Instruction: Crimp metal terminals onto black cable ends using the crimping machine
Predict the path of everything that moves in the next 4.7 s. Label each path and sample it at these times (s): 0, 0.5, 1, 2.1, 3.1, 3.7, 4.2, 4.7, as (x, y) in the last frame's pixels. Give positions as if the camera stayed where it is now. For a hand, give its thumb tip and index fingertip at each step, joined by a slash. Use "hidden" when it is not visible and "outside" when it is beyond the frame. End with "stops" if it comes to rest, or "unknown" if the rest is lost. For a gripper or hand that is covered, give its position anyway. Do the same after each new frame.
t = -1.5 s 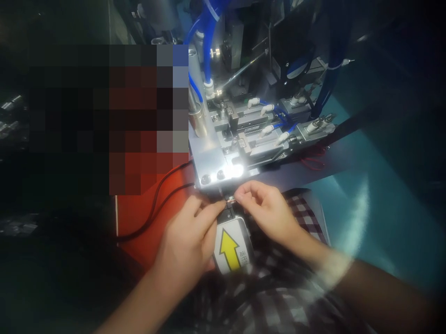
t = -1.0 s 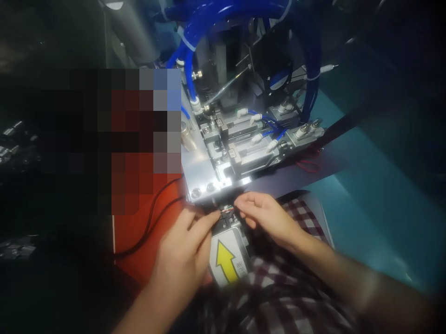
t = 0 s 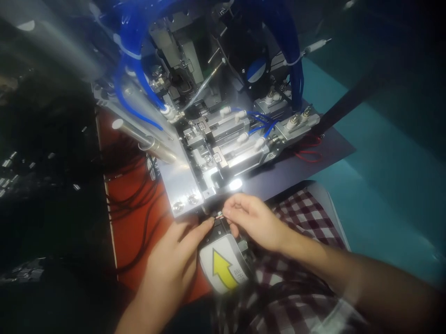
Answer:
left hand: (192, 238)/(210, 225) (195, 235)/(212, 225) (197, 236)/(212, 223) (195, 238)/(210, 222) (171, 252)/(189, 236) stops
right hand: (223, 210)/(227, 217) (222, 209)/(228, 217) (224, 207)/(229, 218) (222, 208)/(231, 221) (223, 210)/(229, 219) (225, 212)/(228, 221) (240, 231)/(227, 228) (240, 228)/(219, 220)

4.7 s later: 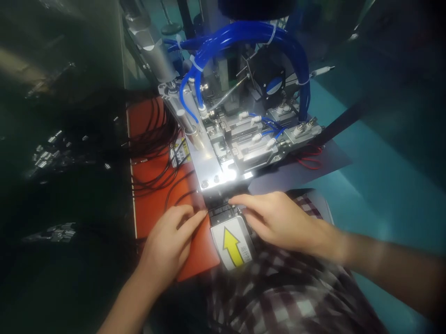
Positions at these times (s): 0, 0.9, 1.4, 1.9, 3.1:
black cable with metal terminal: (226, 203) (233, 201) (234, 199) (231, 201) (218, 210)
left hand: (188, 224)/(206, 212) (216, 213)/(230, 203) (217, 213)/(228, 202) (206, 220)/(221, 206) (174, 235)/(189, 227)
right hand: (249, 211)/(231, 203) (236, 198)/(239, 203) (237, 192)/(243, 206) (239, 196)/(240, 204) (282, 242)/(287, 253)

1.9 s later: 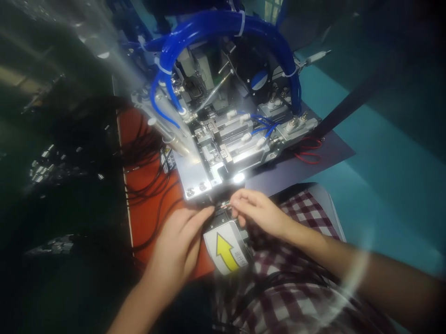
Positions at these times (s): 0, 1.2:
black cable with metal terminal: (222, 206) (211, 216)
left hand: (197, 227)/(212, 212) (167, 244)/(183, 234)
right hand: (230, 200)/(233, 208) (280, 243)/(286, 253)

